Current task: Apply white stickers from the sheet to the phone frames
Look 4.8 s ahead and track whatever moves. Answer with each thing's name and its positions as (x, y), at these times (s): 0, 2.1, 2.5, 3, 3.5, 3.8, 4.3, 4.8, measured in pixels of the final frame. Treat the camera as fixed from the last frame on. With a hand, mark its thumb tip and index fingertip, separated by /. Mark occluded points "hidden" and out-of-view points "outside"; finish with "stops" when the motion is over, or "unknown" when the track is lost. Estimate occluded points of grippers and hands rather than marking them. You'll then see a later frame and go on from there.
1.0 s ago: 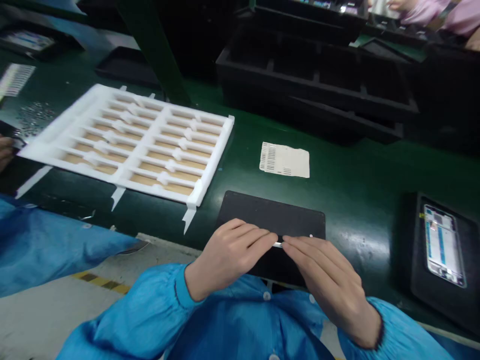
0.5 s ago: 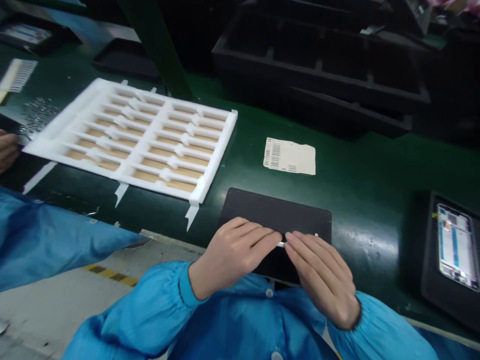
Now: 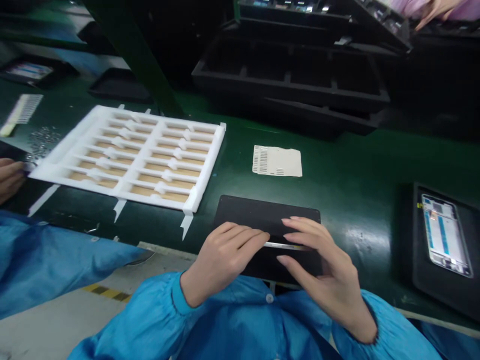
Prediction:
silver phone frame: (276, 245) (73, 177) (74, 169) (74, 169) hidden hidden hidden hidden
silver phone frame: (446, 235) (446, 235) (448, 226) outside hidden (369, 216) (285, 197) (269, 207)
small black tray: (448, 250) (448, 250) (448, 250) (448, 250) (448, 250) (448, 250) (447, 196) (349, 109)
left hand: (258, 243)/(269, 237) (63, 162)/(70, 146) unknown

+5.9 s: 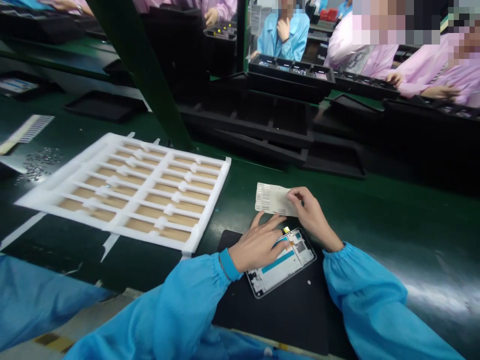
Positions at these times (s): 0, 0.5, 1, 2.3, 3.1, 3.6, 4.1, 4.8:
silver phone frame: (281, 263) (300, 268) (291, 257) (322, 274) (320, 272) (318, 273) (260, 263) (264, 264)
left hand: (290, 244)/(283, 245) (298, 253)/(287, 252) (293, 242)/(285, 245) (300, 270)/(306, 269) (304, 270)/(305, 267) (291, 271)/(305, 267) (269, 245)/(275, 245) (269, 244)/(276, 243)
right hand: (290, 194)/(289, 198) (298, 198)/(297, 199) (332, 193)/(330, 195) (322, 275)/(325, 277) (326, 278)/(313, 270) (329, 267)/(327, 257) (279, 222)/(277, 226) (306, 231)/(313, 231)

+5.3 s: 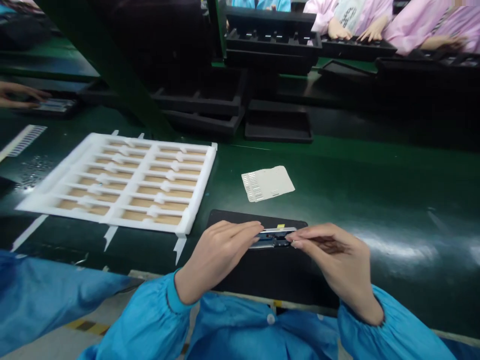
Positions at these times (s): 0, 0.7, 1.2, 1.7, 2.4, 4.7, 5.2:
silver phone frame: (267, 237) (253, 251) (252, 252) (256, 254) (267, 260) (75, 196) (76, 194)
left hand: (256, 240)/(264, 229) (251, 255)/(261, 252) (251, 261)/(261, 256) (250, 260)/(259, 257) (250, 264)/(263, 259) (73, 187)/(67, 188) (72, 183)/(80, 173)
right hand: (293, 239)/(297, 236) (276, 259)/(265, 246) (277, 264)/(260, 249) (280, 270)/(265, 258) (287, 275)/(267, 262) (322, 232)/(318, 225) unknown

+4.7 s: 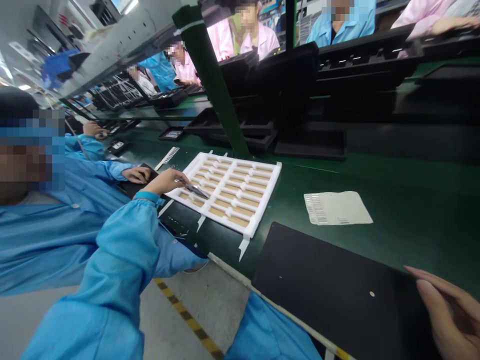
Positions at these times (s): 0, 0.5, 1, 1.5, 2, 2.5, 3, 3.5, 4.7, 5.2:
silver phone frame: (193, 189) (196, 188) (220, 188) hidden hidden hidden hidden hidden hidden hidden
silver phone frame: hidden hidden outside outside (381, 224) (346, 243) (345, 251) (338, 256) (338, 262) (358, 264)
small black tray: hidden hidden outside outside outside outside (393, 155) (360, 141) stops
left hand: (191, 183)/(188, 183) (194, 181)/(197, 175) (381, 282)/(407, 302) (372, 264)/(385, 276) (380, 252)/(367, 212) (355, 229)/(353, 227) (351, 243)/(342, 239) (347, 251)/(338, 238) (347, 256)/(337, 245) (350, 265)/(356, 257)

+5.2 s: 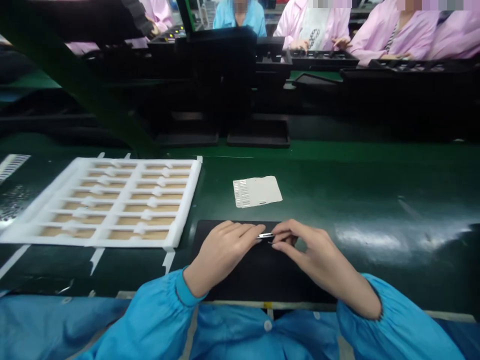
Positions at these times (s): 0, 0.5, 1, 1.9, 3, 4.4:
silver phone frame: (264, 236) (272, 234) (273, 235) (243, 232) (230, 231) (229, 240)
left hand: (260, 240)/(263, 230) (259, 236)/(264, 235) (267, 236)/(267, 235) (253, 219)/(260, 219) (243, 214)/(247, 213) (228, 244)/(235, 237)
right hand: (277, 244)/(271, 236) (280, 237)/(278, 233) (289, 237)/(275, 240) (272, 202)/(267, 197) (237, 185)/(234, 188) (244, 237)/(242, 236)

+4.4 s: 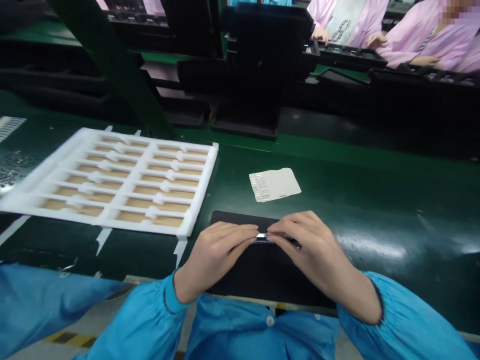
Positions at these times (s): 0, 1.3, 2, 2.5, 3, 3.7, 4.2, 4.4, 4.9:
silver phone frame: (262, 237) (259, 242) (268, 245) (100, 224) (47, 215) (68, 199) stops
silver phone frame: hidden hidden hidden hidden hidden (416, 228) (401, 219) (404, 218) (294, 209)
left hand: (251, 239)/(260, 233) (249, 244)/(258, 243) (248, 243)/(264, 239) (76, 224)/(86, 215) (37, 214)/(29, 211) (260, 205)/(262, 191) (278, 214)/(285, 210) (282, 218)/(287, 216) (289, 212)/(290, 201)
right hand: (272, 235)/(269, 233) (270, 252)/(260, 235) (308, 235)/(308, 223) (322, 218)/(311, 218) (318, 219)/(307, 218) (303, 218)/(295, 221) (391, 223)/(414, 221) (391, 222)/(421, 225) (287, 228)/(306, 203)

